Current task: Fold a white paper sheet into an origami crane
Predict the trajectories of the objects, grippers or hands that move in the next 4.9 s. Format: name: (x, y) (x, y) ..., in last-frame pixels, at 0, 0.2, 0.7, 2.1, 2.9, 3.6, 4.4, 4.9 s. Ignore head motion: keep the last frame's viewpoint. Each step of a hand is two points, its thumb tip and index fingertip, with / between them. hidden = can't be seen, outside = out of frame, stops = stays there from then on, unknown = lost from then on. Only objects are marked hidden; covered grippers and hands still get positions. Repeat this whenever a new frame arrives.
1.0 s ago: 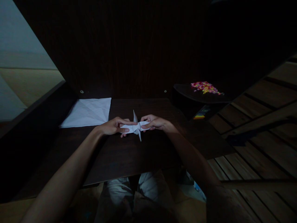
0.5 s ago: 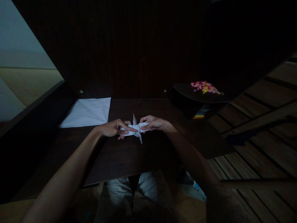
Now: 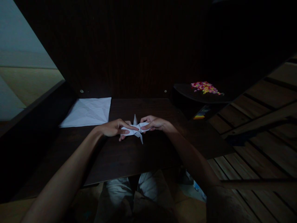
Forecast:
left hand: (130, 134)/(139, 131) (130, 134)/(139, 130) (132, 131)/(137, 116) (136, 129)/(138, 128) (136, 128)/(136, 127) (137, 131)/(140, 127) (136, 130)/(138, 125) (136, 129)/(137, 123)

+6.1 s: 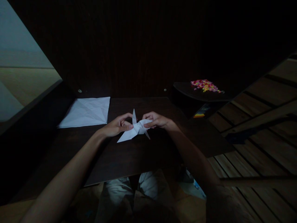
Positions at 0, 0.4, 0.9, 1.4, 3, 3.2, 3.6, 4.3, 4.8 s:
white origami crane: (138, 128) (135, 116) (135, 118) (134, 122) (133, 123) (133, 123) (134, 123) (134, 120) (134, 119)
left hand: (134, 128)/(136, 121) (132, 117)/(130, 113) (134, 117)/(132, 117) (132, 119)/(131, 120) (130, 122)/(126, 123) (130, 122)/(127, 124) (129, 122)/(127, 124) (129, 120)/(128, 121) (131, 119)/(129, 120)
right hand: (144, 128)/(143, 124) (152, 101)/(148, 102) (139, 115)/(139, 114) (138, 119)/(138, 119) (137, 121)/(137, 121) (137, 121)/(138, 121) (137, 122)/(140, 123) (138, 119)/(140, 120) (138, 120)/(138, 117)

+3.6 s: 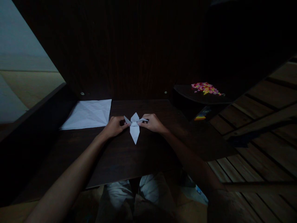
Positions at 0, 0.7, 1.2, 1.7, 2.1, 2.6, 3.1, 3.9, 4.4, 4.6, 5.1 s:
white origami crane: (135, 126) (135, 123) (135, 122) (135, 120) (134, 120) (135, 119) (134, 118) (134, 121) stops
left hand: (130, 125)/(128, 126) (130, 122)/(129, 123) (132, 122)/(130, 122) (132, 120)/(127, 120) (131, 120)/(129, 117) (132, 119)/(129, 116) (131, 119)/(128, 117) (131, 120)/(130, 119) (129, 120)/(128, 117) (131, 124)/(128, 119) (133, 122)/(129, 113)
right hand: (138, 124)/(141, 125) (139, 122)/(141, 122) (139, 122)/(139, 120) (139, 120)/(139, 117) (140, 120)/(139, 117) (140, 119)/(140, 116) (140, 119)/(139, 114) (138, 120)/(138, 118) (143, 111)/(142, 115) (144, 113)/(146, 114) (139, 120)/(140, 116)

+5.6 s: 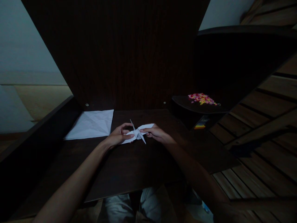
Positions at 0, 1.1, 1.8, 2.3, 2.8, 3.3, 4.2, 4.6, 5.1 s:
white origami crane: (137, 133) (135, 131) (135, 127) (153, 114) (162, 110) stops
left hand: (135, 136)/(134, 126) (133, 133)/(133, 125) (132, 125)/(131, 125) (124, 120)/(125, 124) (125, 123)/(125, 123) (124, 124)/(123, 123) (110, 126)/(101, 122) (110, 123)/(103, 125) (108, 122)/(105, 126)
right hand: (140, 132)/(140, 131) (143, 122)/(143, 127) (141, 124)/(141, 126) (158, 112)/(157, 115) (166, 109)/(165, 111) (164, 113)/(169, 111) (151, 126)/(155, 131) (150, 126)/(154, 131) (145, 125)/(150, 130)

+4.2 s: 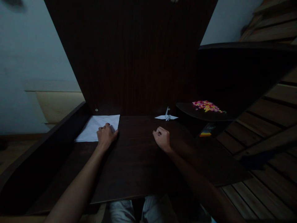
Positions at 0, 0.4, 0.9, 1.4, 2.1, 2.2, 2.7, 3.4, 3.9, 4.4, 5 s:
white paper sheet: (99, 126) (100, 126) (100, 126) (134, 120) (145, 123) (143, 127) (140, 126) (135, 127) (135, 129) (140, 137) (143, 131)
left hand: (117, 130)/(109, 126) (116, 127)/(110, 129) (115, 127)/(112, 130) (141, 136)/(142, 134) (128, 126)/(129, 124) (130, 128)/(132, 128) (130, 129)/(129, 129) (124, 122)/(126, 124) (132, 130)/(128, 124) (137, 136)/(136, 127) (136, 134)/(136, 133)
right hand: (155, 131)/(159, 137) (155, 131)/(159, 137) (150, 131)/(154, 136) (139, 125)/(139, 123) (156, 124)/(155, 121) (155, 126)/(153, 124) (153, 128)/(151, 126) (151, 132)/(145, 131) (152, 139)/(145, 129) (146, 135)/(144, 125) (149, 130)/(149, 129)

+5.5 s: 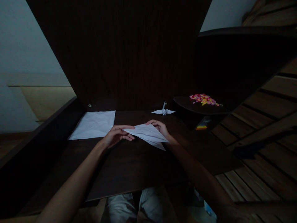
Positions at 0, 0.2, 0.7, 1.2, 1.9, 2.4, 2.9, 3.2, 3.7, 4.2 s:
white paper sheet: (148, 133) (147, 135) (142, 141) (138, 132) (140, 123) (139, 123) (140, 125) (144, 129) (140, 126) (140, 127)
left hand: (127, 133)/(135, 129) (130, 135)/(135, 134) (139, 139)/(139, 143) (135, 133)/(135, 134) (135, 127)/(133, 135) (137, 130)/(137, 124) (135, 127)/(134, 117) (134, 129)/(137, 124) (133, 128)/(133, 120) (142, 132)/(142, 136)
right hand: (151, 123)/(147, 125) (149, 127)/(146, 126) (144, 136)/(139, 126) (147, 127)/(150, 127) (145, 124)/(143, 118) (144, 128)/(144, 114) (142, 128)/(141, 125) (145, 127)/(144, 125) (145, 131)/(145, 119) (143, 124)/(143, 128)

